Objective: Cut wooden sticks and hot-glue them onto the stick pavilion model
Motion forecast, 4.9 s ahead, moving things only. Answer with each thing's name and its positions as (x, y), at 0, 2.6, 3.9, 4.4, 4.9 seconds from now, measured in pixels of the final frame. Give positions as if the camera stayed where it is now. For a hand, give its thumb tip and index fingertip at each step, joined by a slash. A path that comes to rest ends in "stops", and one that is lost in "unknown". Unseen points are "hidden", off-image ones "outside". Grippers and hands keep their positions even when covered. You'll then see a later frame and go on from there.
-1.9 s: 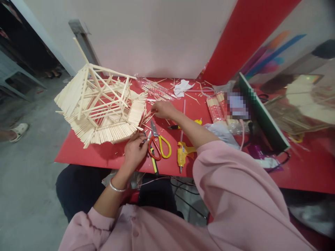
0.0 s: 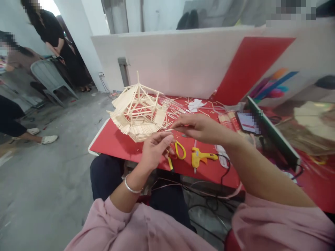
left hand: (173, 136)/(172, 137) (165, 137)/(167, 136) (127, 117)/(124, 122) (126, 114)/(123, 115) (123, 112)/(122, 114)
right hand: (177, 129)/(171, 131) (157, 115)/(158, 112) (138, 110)/(133, 103) (141, 114)/(131, 110) (142, 114)/(132, 109)

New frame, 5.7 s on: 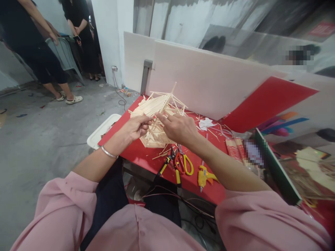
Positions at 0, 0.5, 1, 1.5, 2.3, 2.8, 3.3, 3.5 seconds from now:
red and yellow scissors: (183, 160) (183, 160) (183, 160) (185, 155) (180, 175) (178, 174) (185, 157) (184, 155)
short wooden stick: (153, 116) (170, 150) (184, 170) (178, 163) (175, 164) (171, 163) (170, 161) (169, 160)
left hand: (153, 118)/(150, 119) (173, 152)/(168, 148) (192, 173)/(188, 172) (184, 168)/(180, 161) (180, 170)/(180, 166) (175, 169)/(175, 166) (175, 161)/(172, 159) (174, 160)/(168, 158)
right hand: (166, 122)/(157, 115) (173, 154)/(168, 149) (186, 175)/(184, 167) (183, 163)/(189, 154) (178, 180)/(181, 168) (176, 178)/(179, 166) (184, 160)/(189, 157) (183, 161)/(188, 156)

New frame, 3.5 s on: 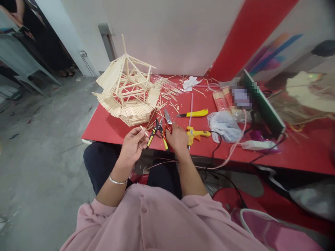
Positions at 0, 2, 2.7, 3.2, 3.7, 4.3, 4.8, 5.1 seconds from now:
yellow hot glue gun: (194, 134) (197, 109) (151, 63) (136, 66) stops
short wooden stick: (144, 132) (111, 98) (112, 97) (112, 98) (108, 99) stops
left hand: (147, 130)/(144, 130) (113, 100)/(110, 100) (114, 99)/(109, 97) (114, 101)/(110, 99) (113, 103)/(107, 103) stops
right hand: (167, 129)/(173, 123) (194, 115)/(197, 115) (142, 78)/(157, 71) (139, 75)/(148, 64) (138, 77)/(145, 67) (139, 76)/(147, 65) stops

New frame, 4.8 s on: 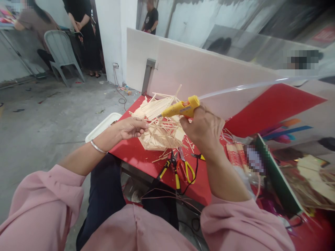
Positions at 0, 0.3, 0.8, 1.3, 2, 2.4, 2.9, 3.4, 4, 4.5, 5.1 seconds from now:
yellow hot glue gun: (183, 107) (183, 107) (186, 107) (190, 106) (192, 106) (190, 107) (191, 107) (190, 107) (189, 108) (195, 110) (226, 128)
short wooden stick: (148, 123) (148, 123) (151, 121) (154, 121) (156, 120) (157, 119) (158, 117) (157, 119) (156, 120) (156, 121) (152, 127)
right hand: (185, 116)/(192, 109) (185, 116)/(192, 110) (186, 115)/(194, 109) (190, 114)/(197, 109) (192, 114)/(199, 111) (190, 115)/(196, 110) (191, 115)/(196, 111) (190, 115)/(196, 112) (190, 115)/(196, 112) (192, 117)/(199, 113) (215, 136)/(222, 132)

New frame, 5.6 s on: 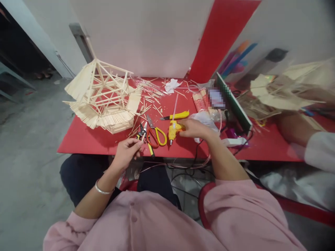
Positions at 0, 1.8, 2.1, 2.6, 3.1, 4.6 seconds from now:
short wooden stick: (143, 137) (144, 124) (145, 124) (149, 133) (136, 139) (96, 125)
short wooden stick: hidden hidden (149, 99) (155, 126) (149, 131) (146, 140)
left hand: (146, 142)/(142, 146) (149, 126)/(146, 132) (149, 126)/(147, 129) (152, 137)/(151, 139) (137, 143)/(138, 146) (95, 127)/(98, 131)
right hand: (180, 132)/(179, 130) (145, 108)/(145, 106) (150, 106)/(148, 105) (151, 129)/(154, 133) (147, 134)/(150, 136) (148, 140)/(146, 140)

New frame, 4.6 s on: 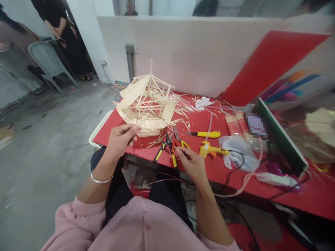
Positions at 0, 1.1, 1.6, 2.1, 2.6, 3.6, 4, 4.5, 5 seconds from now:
short wooden stick: (140, 124) (135, 105) stops
left hand: (140, 126)/(139, 130) (133, 107)/(132, 111) (132, 107)/(129, 111) (132, 107)/(130, 111) (132, 107)/(129, 111) (131, 107)/(130, 111) (131, 107)/(129, 111) (131, 106)/(131, 110) (131, 108)/(128, 112)
right hand: (177, 150)/(174, 149) (151, 115)/(142, 103) (144, 107)/(139, 97) stops

